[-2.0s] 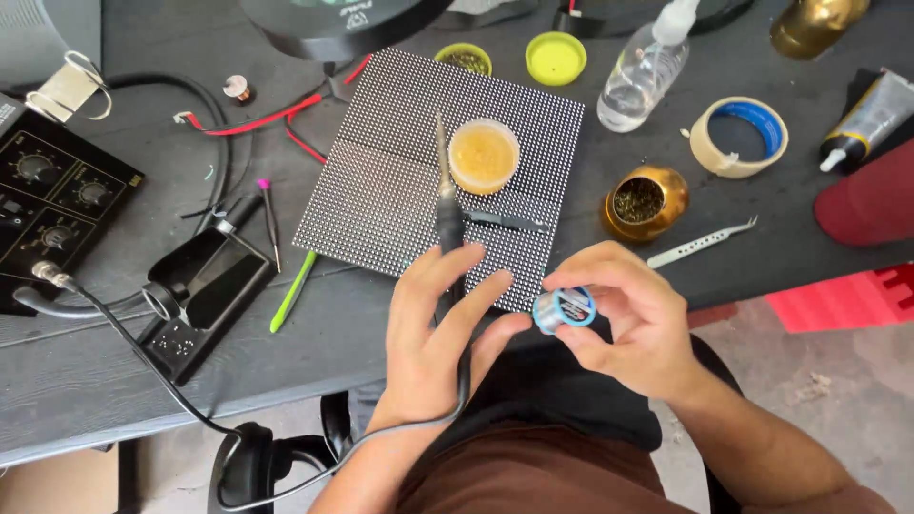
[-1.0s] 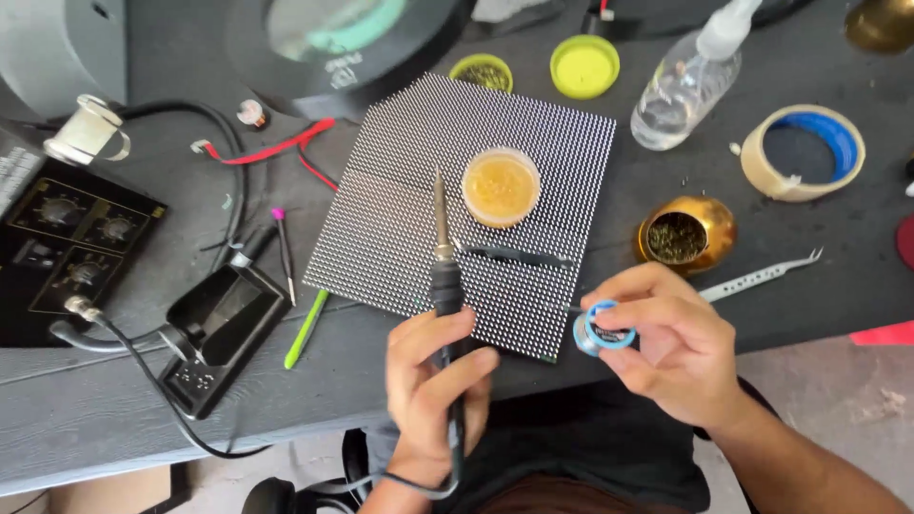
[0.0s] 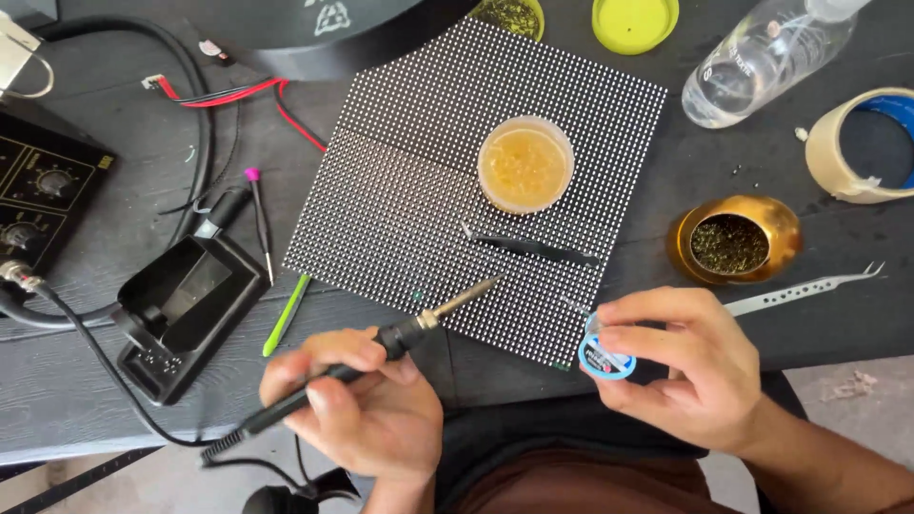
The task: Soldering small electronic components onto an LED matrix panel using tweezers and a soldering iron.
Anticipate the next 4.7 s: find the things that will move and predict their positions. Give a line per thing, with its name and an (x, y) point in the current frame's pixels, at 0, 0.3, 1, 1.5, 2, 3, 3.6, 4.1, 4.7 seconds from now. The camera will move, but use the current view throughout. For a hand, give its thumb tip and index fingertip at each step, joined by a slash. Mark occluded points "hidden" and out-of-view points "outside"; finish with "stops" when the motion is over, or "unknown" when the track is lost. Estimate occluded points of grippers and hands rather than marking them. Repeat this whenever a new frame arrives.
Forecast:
black-handled soldering iron: (383, 347) (381, 356) (408, 375) (423, 374) (427, 372) (429, 373) (431, 375) (424, 374) (436, 398)
blue solder wire spool: (607, 353) (610, 352) (607, 371) (611, 376) (612, 378) (615, 379) (623, 380) (639, 363) (625, 334)
left hand: (318, 389)/(301, 359) (302, 392)/(296, 355) (338, 387)/(344, 384) (349, 381)/(356, 370) (350, 381)/(359, 367) (353, 382)/(361, 369) (355, 386)/(364, 372) (357, 414)/(357, 388) (355, 459)/(352, 428)
right hand: (593, 359)/(608, 335) (591, 356)/(613, 338) (607, 397)/(606, 360) (609, 396)/(612, 370) (612, 397)/(614, 372) (612, 398)/(615, 374) (615, 400)/(626, 370) (629, 390)/(643, 346) (640, 361)/(623, 319)

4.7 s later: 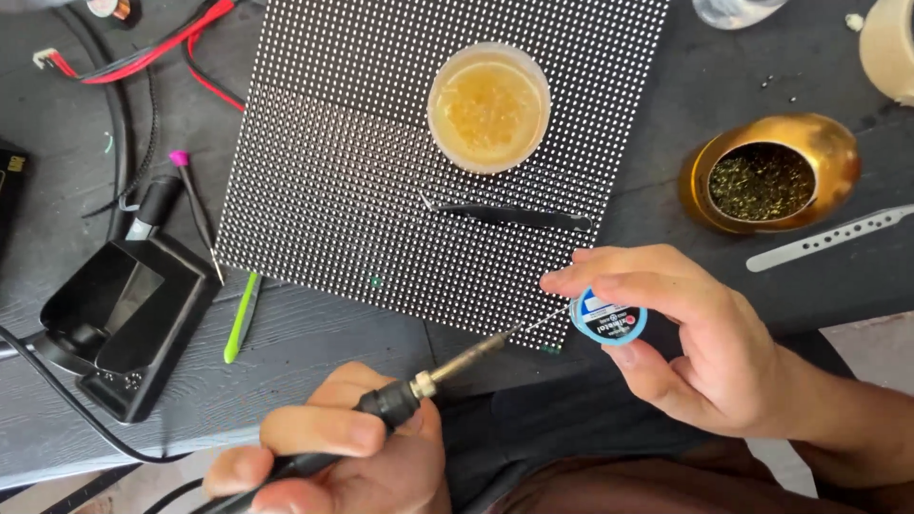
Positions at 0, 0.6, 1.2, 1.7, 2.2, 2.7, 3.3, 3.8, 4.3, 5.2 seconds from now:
black-handled soldering iron: (378, 410) (467, 464) (469, 470) (468, 462) (466, 465) (470, 454) (462, 452) (474, 432) (462, 442) (464, 436)
left hand: (268, 504)/(268, 461) (442, 395)/(407, 491) (428, 449)/(404, 506) (429, 425)/(406, 508) (423, 426)/(401, 507) (438, 380)/(416, 484) (442, 385)/(405, 485) (500, 403)/(461, 460) (487, 397)/(419, 469) (491, 400)/(429, 463)
right hand: (631, 344)/(605, 294) (624, 333)/(596, 262) (628, 330)/(591, 271) stops

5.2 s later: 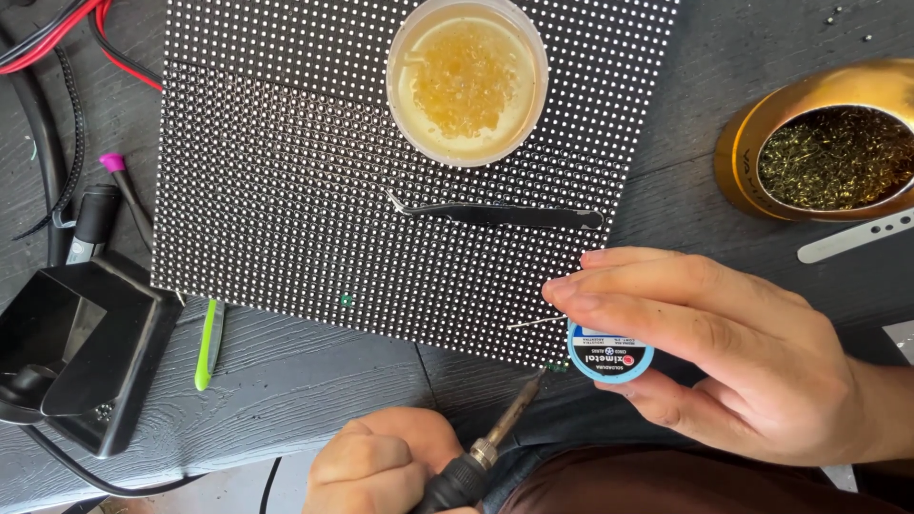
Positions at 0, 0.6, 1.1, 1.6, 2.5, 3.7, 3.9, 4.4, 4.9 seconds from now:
black-handled soldering iron: (451, 488) (455, 487) (461, 487) (463, 485) (469, 486) (458, 480) (451, 487) (468, 489) (471, 486)
left hand: (482, 442)/outside (484, 441)/outside (492, 467)/outside (497, 487)/(497, 512) (505, 479)/outside (471, 500)/(487, 500) (477, 488)/outside (498, 471)/outside (502, 487)/outside

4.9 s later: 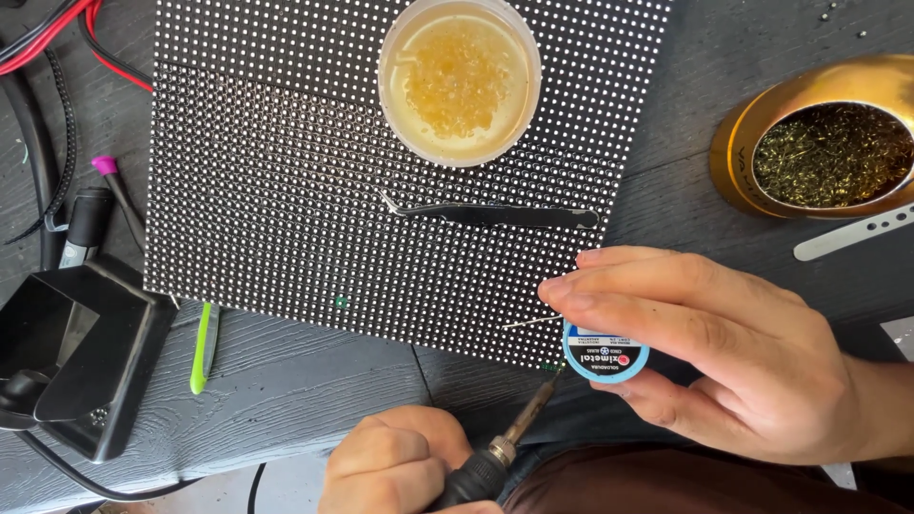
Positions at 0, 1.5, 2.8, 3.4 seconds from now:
black-handled soldering iron: (470, 485) (466, 487) (295, 452) (302, 448)
blue solder wire spool: (606, 348) (602, 350) (612, 378) (613, 385)
left hand: (502, 486)/outside (492, 484)/(494, 508) outside/(155, 490) outside/(173, 475)
right hand: (622, 368)/(582, 307) (619, 371)/(580, 308) (606, 411)/(602, 357) (609, 425)/(600, 362)

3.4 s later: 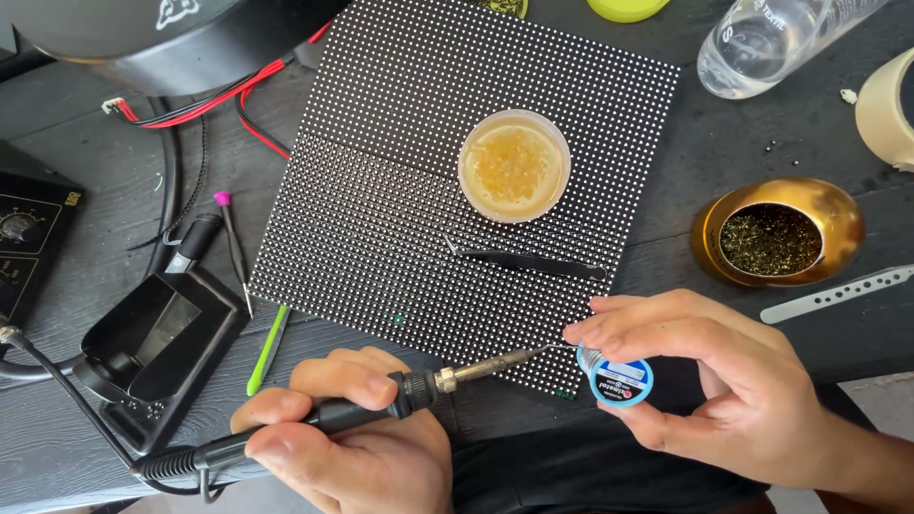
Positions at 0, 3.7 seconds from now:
black-handled soldering iron: (391, 398) (494, 460)
blue solder wire spool: (617, 377) (613, 346)
left hand: (263, 452)/(304, 403) (475, 439)/(460, 472)
right hand: (613, 410)/(608, 357) (625, 376)/(599, 318)

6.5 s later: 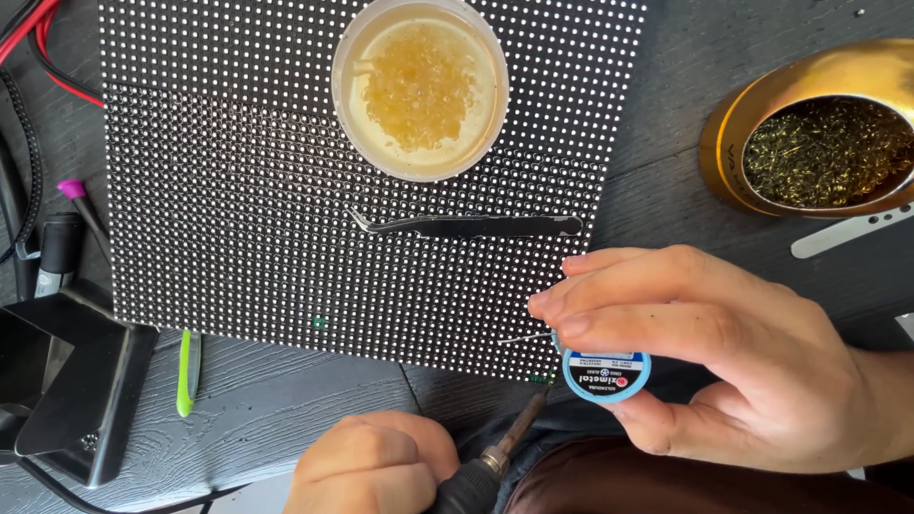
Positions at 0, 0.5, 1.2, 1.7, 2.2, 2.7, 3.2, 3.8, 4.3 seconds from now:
black-handled soldering iron: (464, 491) (459, 492) (440, 503) outside outside outside outside outside outside
blue solder wire spool: (604, 367) (605, 366) (609, 365) (624, 372) (709, 394) outside outside outside outside
black curved tweezers: (468, 227) (468, 227) (468, 227) (468, 227) (468, 227) (468, 227) (468, 227) (468, 227) (429, 261)
left hand: (448, 471)/outside (444, 468)/outside (434, 457)/outside outside outside unknown
right hand: (620, 402)/(580, 328) (619, 396)/(581, 328) (617, 397)/(588, 331) (632, 414)/(608, 335) (686, 432)/(735, 361) unknown

